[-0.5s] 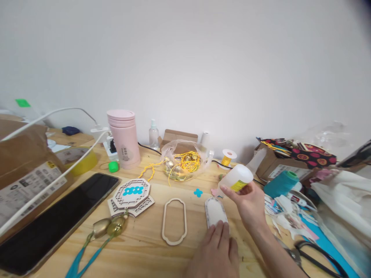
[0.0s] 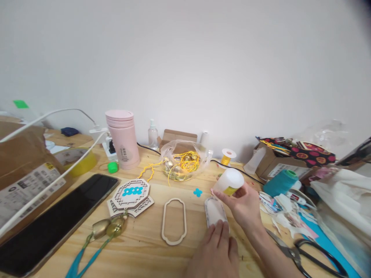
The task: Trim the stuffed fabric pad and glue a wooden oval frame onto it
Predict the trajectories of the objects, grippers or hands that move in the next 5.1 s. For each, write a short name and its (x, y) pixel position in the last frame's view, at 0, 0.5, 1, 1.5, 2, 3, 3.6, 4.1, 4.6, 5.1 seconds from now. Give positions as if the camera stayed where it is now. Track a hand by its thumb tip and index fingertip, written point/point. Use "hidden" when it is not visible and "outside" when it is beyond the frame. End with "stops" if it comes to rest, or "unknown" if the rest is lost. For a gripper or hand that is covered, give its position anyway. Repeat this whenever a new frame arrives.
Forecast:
white glue bottle with yellow label: (228, 183) (232, 180) (231, 182) (227, 182) (227, 182) (227, 183) (223, 186) (223, 185) (229, 183) (253, 174)
left hand: (236, 253)/(233, 237) (236, 256)/(233, 238) (239, 258)/(233, 238) (231, 257)/(232, 237) (235, 253)/(232, 236) (233, 245)/(231, 235) (234, 247)/(232, 235) (233, 246)/(231, 236) (235, 250)/(232, 236) (237, 261)/(232, 229)
right hand: (216, 188)/(221, 180) (218, 186)/(224, 179) (216, 188)/(224, 180) (214, 189)/(221, 179) (215, 189)/(222, 180) (212, 191)/(219, 184) (210, 194)/(216, 185) (210, 194)/(216, 184) (214, 191)/(218, 181) (243, 173)/(244, 168)

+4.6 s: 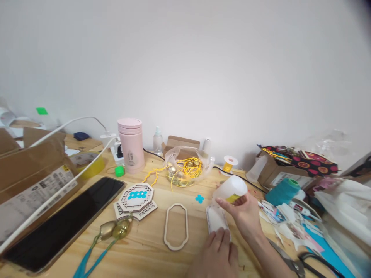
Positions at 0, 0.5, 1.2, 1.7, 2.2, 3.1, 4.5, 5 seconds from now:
white glue bottle with yellow label: (230, 190) (254, 181) (231, 186) (231, 187) (231, 185) (236, 186) (238, 185) (240, 186)
left hand: (237, 259)/(234, 244) (239, 270)/(234, 237) (230, 249)/(227, 235) (230, 252)/(227, 235) (226, 253)/(226, 232) outside/(229, 232) stops
right hand: (216, 197)/(220, 187) (244, 180)/(245, 175) (218, 192)/(222, 187) (217, 193)/(222, 190) (219, 192)/(225, 188) (224, 194)/(229, 189) (227, 194)/(232, 189) (228, 196)/(232, 190)

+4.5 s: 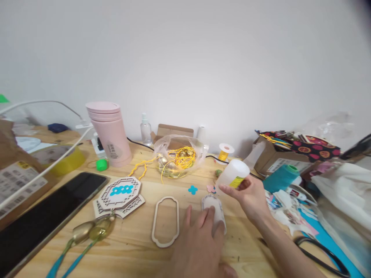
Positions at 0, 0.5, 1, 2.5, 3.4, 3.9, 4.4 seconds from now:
white glue bottle with yellow label: (232, 175) (235, 177) (236, 177) (237, 179) (230, 180) (225, 182) (224, 185)
left hand: (241, 275)/(225, 223) (241, 275)/(226, 223) (242, 277)/(225, 224) (246, 272)/(226, 223) (227, 239)/(223, 227) stops
right hand: (220, 186)/(226, 180) (221, 188)/(227, 181) (225, 191)/(230, 182) (225, 191)/(230, 182) (215, 186)/(221, 182) (212, 188)/(217, 184) (211, 190)/(217, 185)

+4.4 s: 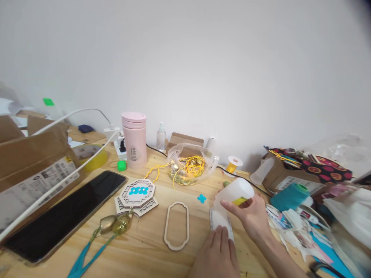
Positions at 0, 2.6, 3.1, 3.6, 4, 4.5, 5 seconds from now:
white glue bottle with yellow label: (235, 195) (235, 200) (235, 209) (235, 210) (243, 196) (265, 192) (255, 198)
left hand: (235, 249)/(231, 240) (234, 268)/(234, 253) (235, 268)/(233, 252) (235, 269)/(234, 253) (233, 277)/(237, 253) (229, 251)/(228, 232) (226, 244)/(229, 228)
right hand: (222, 198)/(227, 195) (223, 212)/(227, 205) (225, 226)/(224, 211) (226, 231)/(224, 214) (231, 202)/(232, 191) (254, 195)/(257, 189) (241, 206)/(248, 205)

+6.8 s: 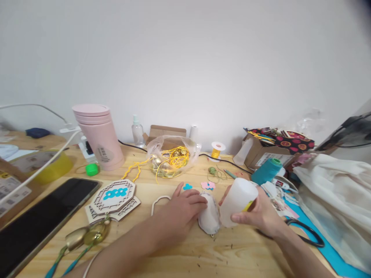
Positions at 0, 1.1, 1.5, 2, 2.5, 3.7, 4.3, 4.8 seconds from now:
white glue bottle with yellow label: (238, 201) (238, 202) (239, 204) (234, 206) (230, 208) (253, 183) (234, 180) (224, 183)
left hand: (201, 211)/(214, 211) (199, 211)/(213, 209) (199, 212)/(212, 209) (200, 212)/(212, 210) (200, 212)/(212, 212) (199, 211)/(211, 207) (217, 239)/(217, 218) (222, 248)/(214, 216)
right hand: (231, 214)/(229, 199) (231, 219)/(228, 203) (229, 223)/(224, 201) (227, 230)/(220, 205) (223, 230)/(218, 205) (243, 192)/(240, 184) (221, 183)/(228, 182) (211, 189)/(214, 178)

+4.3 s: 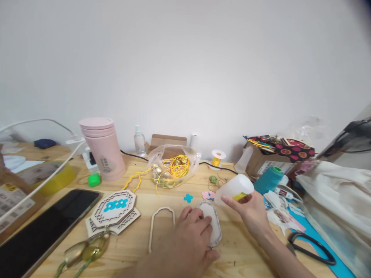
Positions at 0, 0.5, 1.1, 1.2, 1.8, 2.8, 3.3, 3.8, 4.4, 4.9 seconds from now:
white glue bottle with yellow label: (235, 191) (224, 194) (225, 191) (230, 189) (245, 203) (245, 215) (259, 219) (241, 180) (254, 182) (254, 182)
wooden oval frame: (162, 228) (162, 228) (162, 228) (162, 228) (162, 228) (162, 228) (162, 228) (162, 228) (163, 232) (193, 192)
small pink cutout: (208, 195) (208, 195) (208, 195) (208, 195) hidden (234, 197) (201, 189) stops
left hand: (219, 254)/(219, 231) (225, 265)/(215, 229) (227, 274)/(215, 226) (227, 274)/(215, 226) (181, 192)/(182, 194) (231, 188)/(230, 194) (199, 191)/(201, 195) (179, 195)/(182, 201) (153, 257)/(166, 202) (178, 182)/(202, 177)
right hand: (222, 194)/(229, 193) (212, 200)/(215, 189) (214, 195)/(217, 186) (217, 191)/(221, 183) (247, 201)/(234, 199) (233, 247)/(221, 243) (256, 210)/(240, 205) (233, 185)/(225, 190) (233, 203)/(218, 196) (228, 207)/(223, 200)

